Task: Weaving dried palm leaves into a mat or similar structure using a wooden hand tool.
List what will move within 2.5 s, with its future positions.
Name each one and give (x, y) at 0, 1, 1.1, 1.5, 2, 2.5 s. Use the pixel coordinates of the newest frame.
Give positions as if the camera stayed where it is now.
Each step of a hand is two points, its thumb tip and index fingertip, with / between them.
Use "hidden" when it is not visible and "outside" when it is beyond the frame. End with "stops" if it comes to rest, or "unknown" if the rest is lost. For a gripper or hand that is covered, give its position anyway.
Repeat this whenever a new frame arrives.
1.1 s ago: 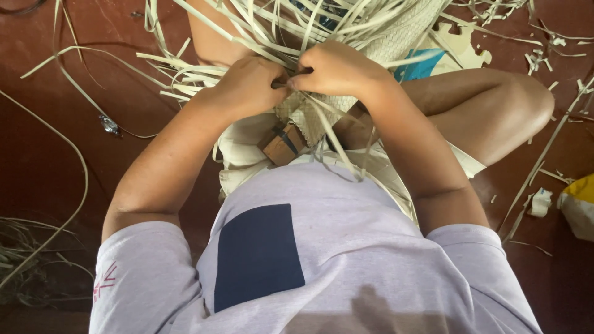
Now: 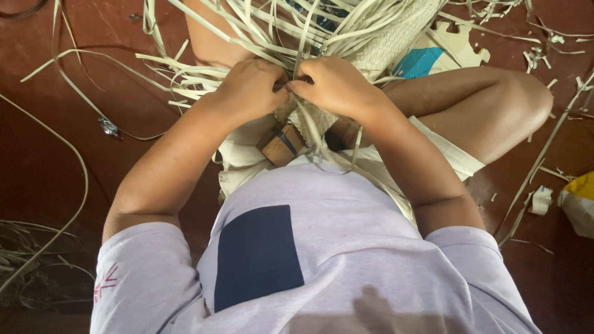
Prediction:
right hand: (294, 88)/(307, 87) (293, 91)/(302, 89) (292, 93)/(299, 88) (300, 90)/(302, 87) (297, 90)/(299, 80) (303, 93)/(291, 90)

